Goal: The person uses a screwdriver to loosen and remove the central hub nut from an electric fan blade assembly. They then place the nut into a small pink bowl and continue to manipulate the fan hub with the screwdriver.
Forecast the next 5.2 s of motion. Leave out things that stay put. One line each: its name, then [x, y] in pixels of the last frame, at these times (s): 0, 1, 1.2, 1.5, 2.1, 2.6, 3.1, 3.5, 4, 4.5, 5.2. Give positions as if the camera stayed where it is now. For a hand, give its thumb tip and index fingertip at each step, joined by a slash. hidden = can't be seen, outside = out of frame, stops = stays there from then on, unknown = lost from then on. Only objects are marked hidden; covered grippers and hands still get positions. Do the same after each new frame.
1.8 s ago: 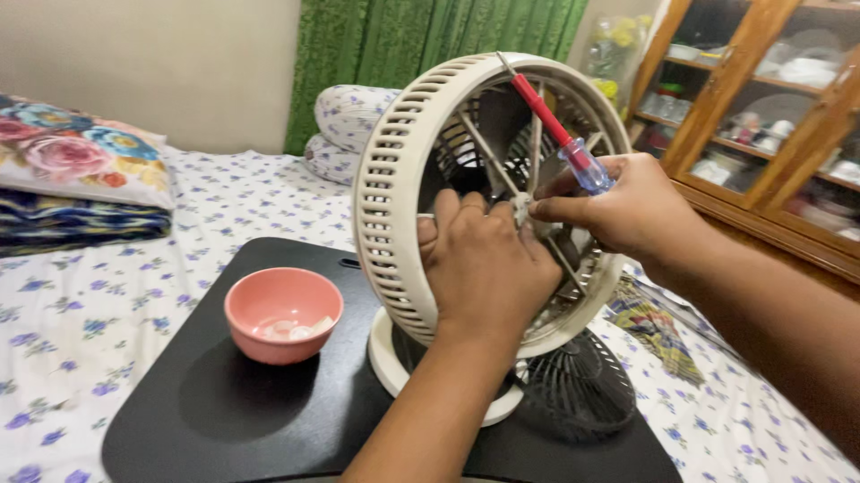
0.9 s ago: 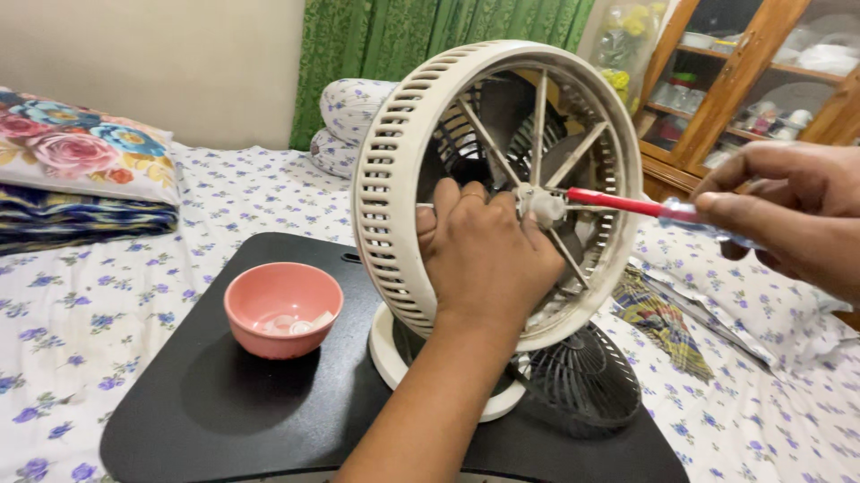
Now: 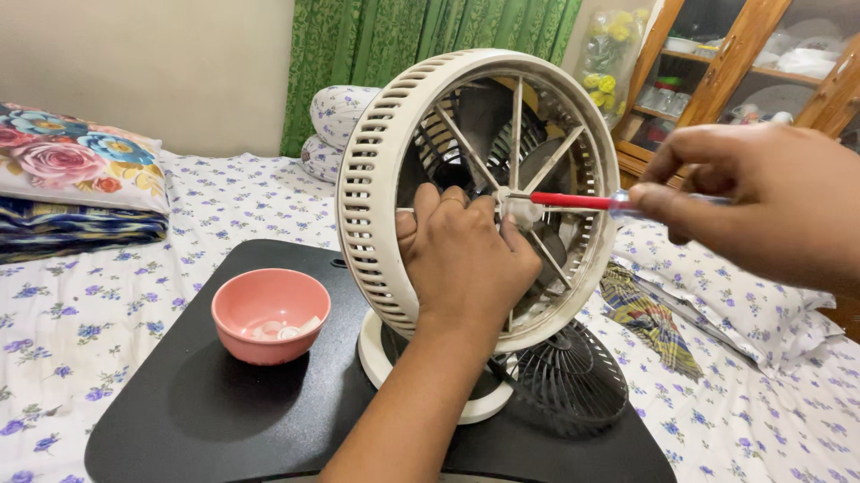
screwdriver with red shaft and clear handle: [614, 204] [607, 199] [603, 201] [611, 210] [624, 212] [605, 202] [606, 224] [637, 177] [621, 197] stops
right hand: [643, 214]/[668, 210] [654, 244]/[651, 207] [634, 202]/[647, 192] [645, 211]/[646, 208] [647, 202]/[654, 232] [615, 197]/[628, 182] [642, 254]/[622, 206] [675, 190]/[664, 161] [655, 220]/[657, 182] [653, 221]/[679, 202] [662, 242]/[667, 187]

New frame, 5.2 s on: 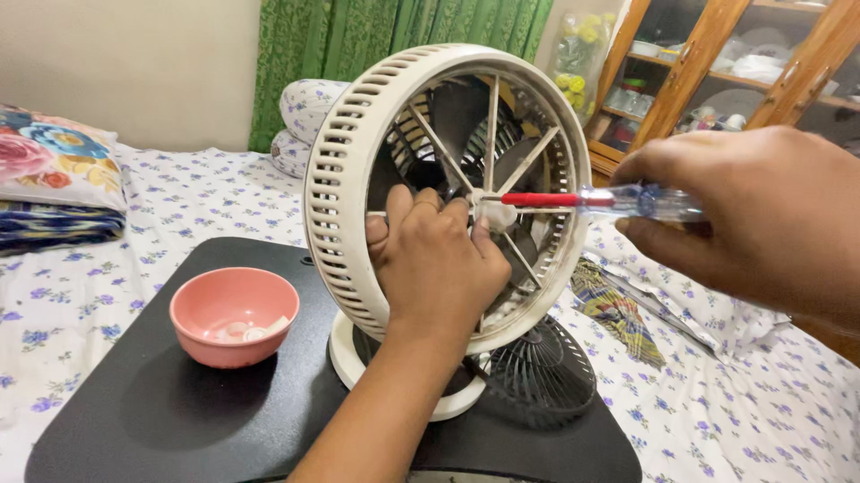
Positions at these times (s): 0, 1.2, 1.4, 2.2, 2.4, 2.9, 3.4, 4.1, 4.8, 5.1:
screwdriver with red shaft and clear handle: [585, 200] [588, 201] [594, 215] [593, 220] [593, 214] [591, 217] [579, 210] [591, 210] [565, 225] [586, 216]
right hand: [629, 241]/[634, 187] [624, 178]/[637, 199] [626, 233]/[637, 259] [610, 248]/[639, 256] [618, 243]/[623, 199] [602, 239]/[609, 250] [614, 238]/[626, 210] [617, 242]/[623, 197] [580, 241]/[596, 205] [624, 253]/[633, 208]

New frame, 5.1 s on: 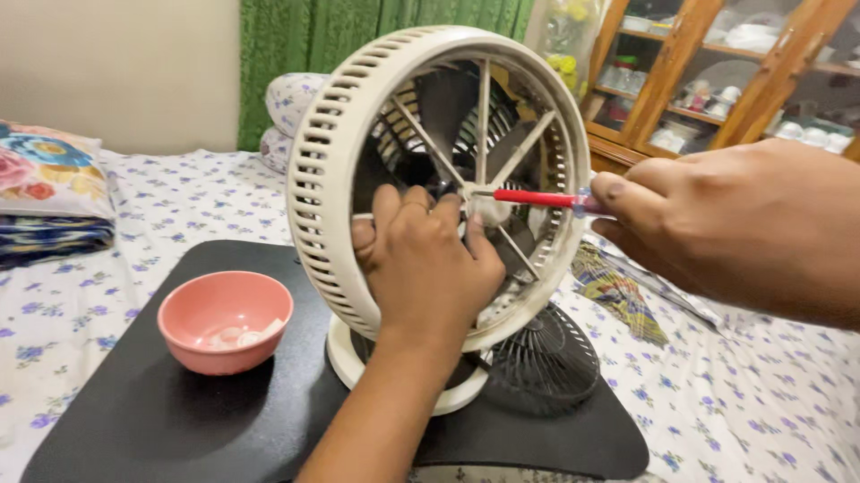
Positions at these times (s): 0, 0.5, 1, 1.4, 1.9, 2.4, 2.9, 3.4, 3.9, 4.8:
screwdriver with red shaft and clear handle: [578, 203] [580, 196] [577, 205] [573, 201] [575, 201] [591, 214] [444, 301] [287, 303] [262, 289] [235, 332]
small pink bowl: [226, 322] [226, 322] [226, 322] [226, 322] [226, 322] [226, 322] [236, 320] [236, 323] [230, 327] [235, 343]
left hand: [473, 228]/[459, 226] [477, 227]/[464, 234] [478, 228]/[464, 232] [477, 227]/[464, 230] [479, 231]/[466, 234] [460, 300]/[446, 235] [195, 342]/[185, 361] [176, 327]/[170, 321] [174, 325]/[170, 305] [186, 325]/[167, 333]
right hand: [618, 239]/[626, 192] [603, 180]/[621, 213] [609, 236]/[618, 206] [591, 221]/[616, 197] [580, 206]/[611, 222] [585, 217]/[588, 208] [444, 344]/[444, 282] [249, 373]/[277, 321] [250, 335]/[259, 317] [242, 386]/[231, 378]

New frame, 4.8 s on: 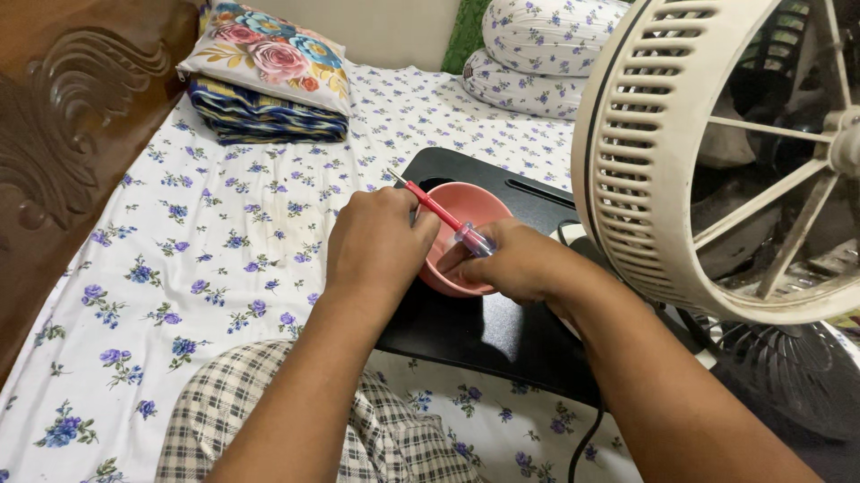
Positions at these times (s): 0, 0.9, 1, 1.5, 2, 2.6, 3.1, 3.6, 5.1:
screwdriver with red shaft and clear handle: [461, 229] [699, 201] outside outside outside outside outside outside outside
left hand: [432, 209]/[412, 215] [419, 215]/[395, 216] [435, 175]/[399, 167] outside outside [816, 188]/[792, 140] [803, 183]/[791, 136] [799, 183]/[790, 136] [782, 175]/[787, 140]
right hand: [461, 280]/[448, 271] [609, 246]/[620, 231] [764, 199]/[780, 196] outside outside outside outside outside outside

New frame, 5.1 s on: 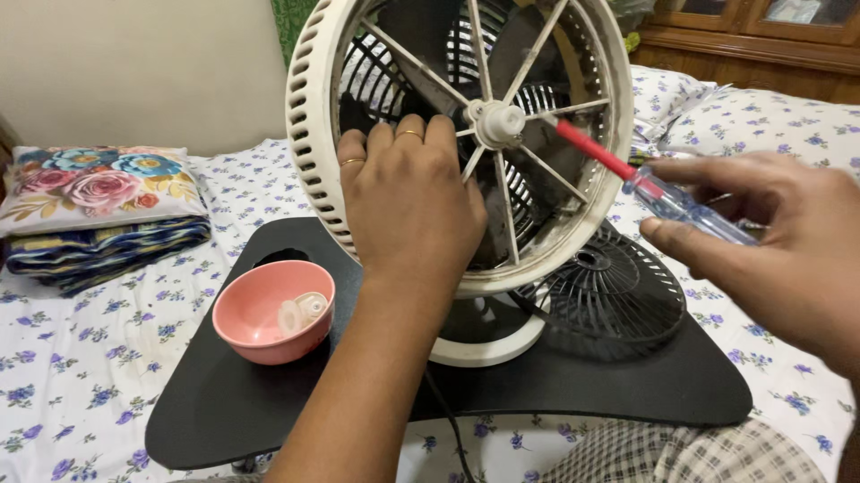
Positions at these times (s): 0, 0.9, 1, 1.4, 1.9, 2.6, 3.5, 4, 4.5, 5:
screwdriver with red shaft and clear handle: [637, 180] [631, 158] [629, 156] [632, 155] [610, 159] [798, 200] [567, 345] [503, 313] [688, 222] [583, 139]
left hand: [453, 175]/[440, 148] [448, 172]/[437, 151] [445, 174]/[434, 152] [449, 176]/[436, 154] [442, 179]/[433, 158] [456, 183]/[430, 154] [421, 230]/[386, 186] [424, 254]/[395, 216] [480, 175]/[425, 86] [464, 171]/[430, 146]
right hand: [657, 229]/[671, 171] [659, 180]/[677, 152] [660, 174]/[677, 147] [649, 198]/[708, 133] [612, 194]/[653, 158] [772, 220]/[779, 227] [558, 343]/[543, 320] [512, 330]/[516, 309] [617, 215]/[627, 201] [502, 161]/[516, 149]

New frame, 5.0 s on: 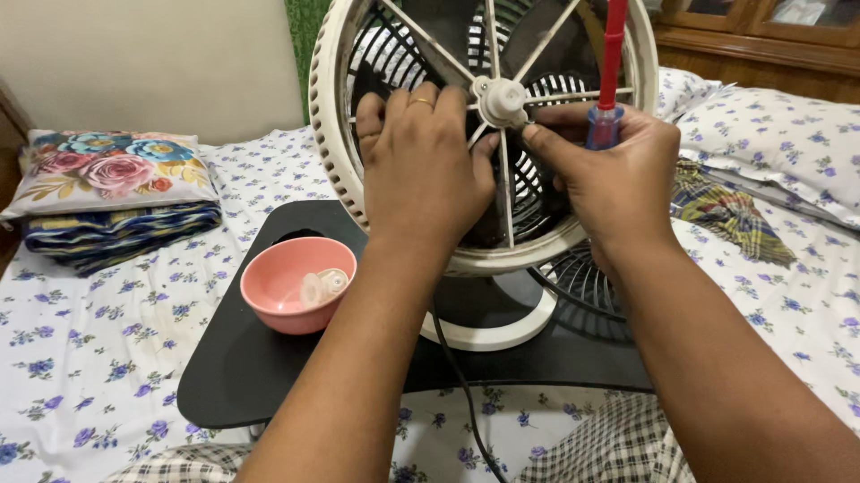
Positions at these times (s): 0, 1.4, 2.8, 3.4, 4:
screwdriver with red shaft and clear handle: [606, 110] [592, 95] [602, 107] [581, 101] [577, 95]
left hand: [489, 141]/[458, 116] [500, 135]/[460, 113] [514, 124]/[463, 113] [514, 132]/[463, 111] [509, 134]/[460, 109]
right hand: [527, 131]/[540, 120] [522, 118]/[531, 122] [548, 125]/[548, 134] [532, 119]/[534, 132] [531, 116]/[534, 134]

